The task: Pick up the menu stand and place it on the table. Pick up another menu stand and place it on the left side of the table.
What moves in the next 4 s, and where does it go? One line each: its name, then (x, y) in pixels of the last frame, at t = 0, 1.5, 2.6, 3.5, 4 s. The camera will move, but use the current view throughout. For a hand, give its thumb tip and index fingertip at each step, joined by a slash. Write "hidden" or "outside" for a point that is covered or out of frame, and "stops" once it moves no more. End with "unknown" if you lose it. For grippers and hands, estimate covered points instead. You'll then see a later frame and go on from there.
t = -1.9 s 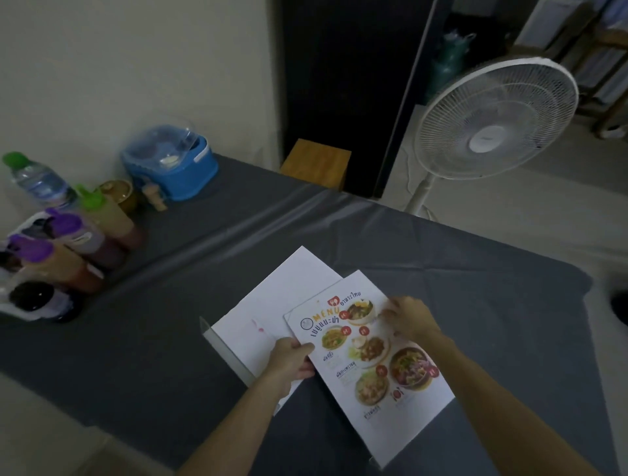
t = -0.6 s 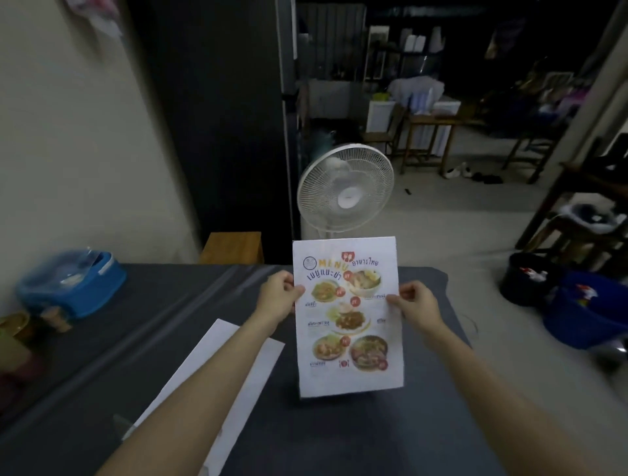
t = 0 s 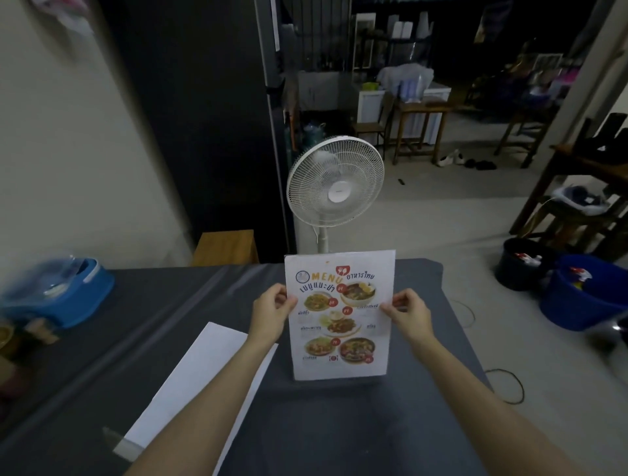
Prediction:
Chinese food menu stand: (194, 383) (194, 383) (193, 401) (199, 398) (203, 399)
left hand: (294, 297)/(290, 301) (294, 321)/(291, 319) (164, 404)/(165, 389) (176, 375)/(168, 376) (176, 379)/(167, 388)
right hand: (382, 304)/(392, 305) (382, 314)/(389, 315) (228, 415)/(245, 397) (244, 388)/(250, 393) (254, 385)/(254, 388)

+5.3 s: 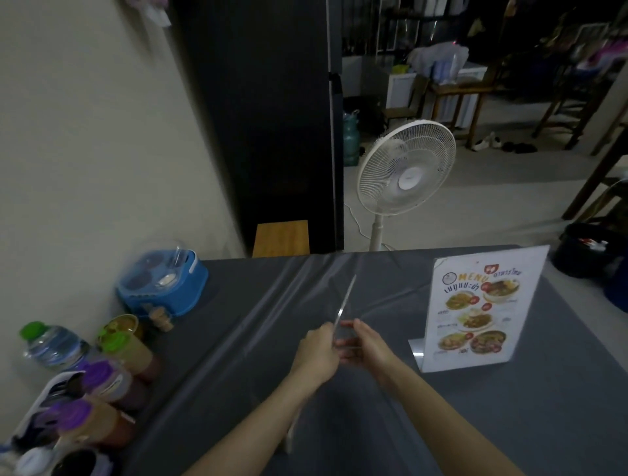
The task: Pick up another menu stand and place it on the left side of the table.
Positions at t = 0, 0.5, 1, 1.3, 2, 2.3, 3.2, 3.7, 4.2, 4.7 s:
Chinese food menu stand: (332, 339) (346, 363) (342, 334) (348, 325) (353, 325) (353, 324) (277, 265) (231, 241) (225, 240) (230, 242)
left hand: (333, 345)/(335, 338) (330, 340)/(334, 323) (300, 325)/(301, 320) (303, 316)/(304, 314) (308, 296)/(308, 294) (308, 297)/(310, 296) (229, 248)/(229, 243) (194, 224)/(195, 223) (188, 227)/(189, 227) (193, 226)/(195, 226)
right hand: (354, 320)/(338, 326) (380, 347)/(376, 358) (388, 304)/(384, 306) (394, 300)/(392, 304) (400, 284)/(398, 283) (399, 289)/(397, 292) (319, 229)/(317, 234) (266, 214)/(265, 216) (255, 213)/(255, 215) (264, 218)/(259, 217)

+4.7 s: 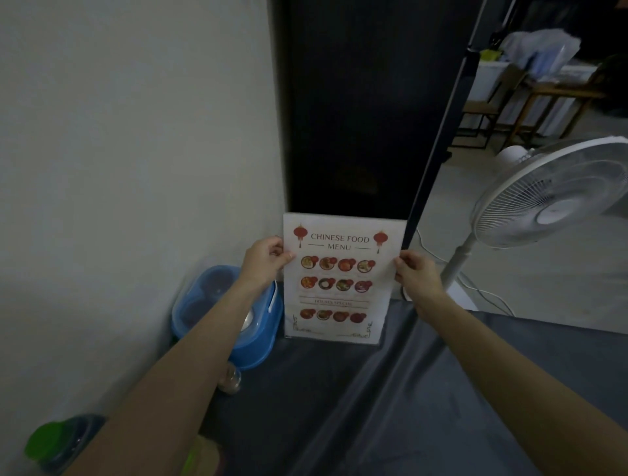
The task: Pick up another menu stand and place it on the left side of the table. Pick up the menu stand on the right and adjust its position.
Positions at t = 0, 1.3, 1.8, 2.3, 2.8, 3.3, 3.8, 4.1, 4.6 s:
left hand: (292, 254)/(292, 251) (387, 399)/(382, 384) outside/(448, 460) outside outside outside outside outside outside
right hand: (396, 259)/(388, 256) (456, 409)/(455, 391) outside outside outside outside outside outside outside

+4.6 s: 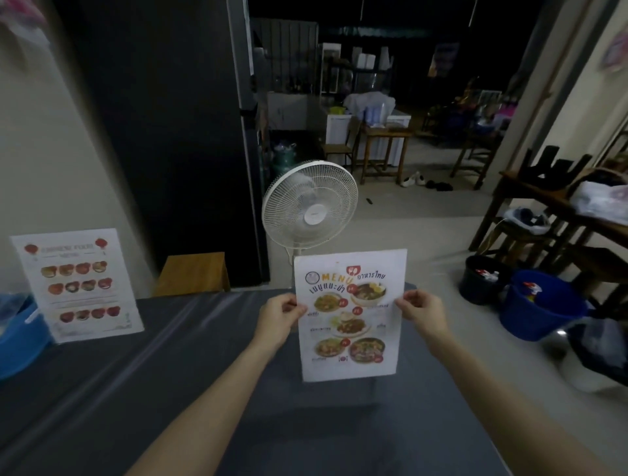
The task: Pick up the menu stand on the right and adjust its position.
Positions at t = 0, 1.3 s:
Thai food menu stand: (349, 319) (380, 261)
left hand: (304, 308)/(306, 308) (351, 252)/(353, 250)
right hand: (396, 302)/(401, 304) (410, 251)/(414, 251)

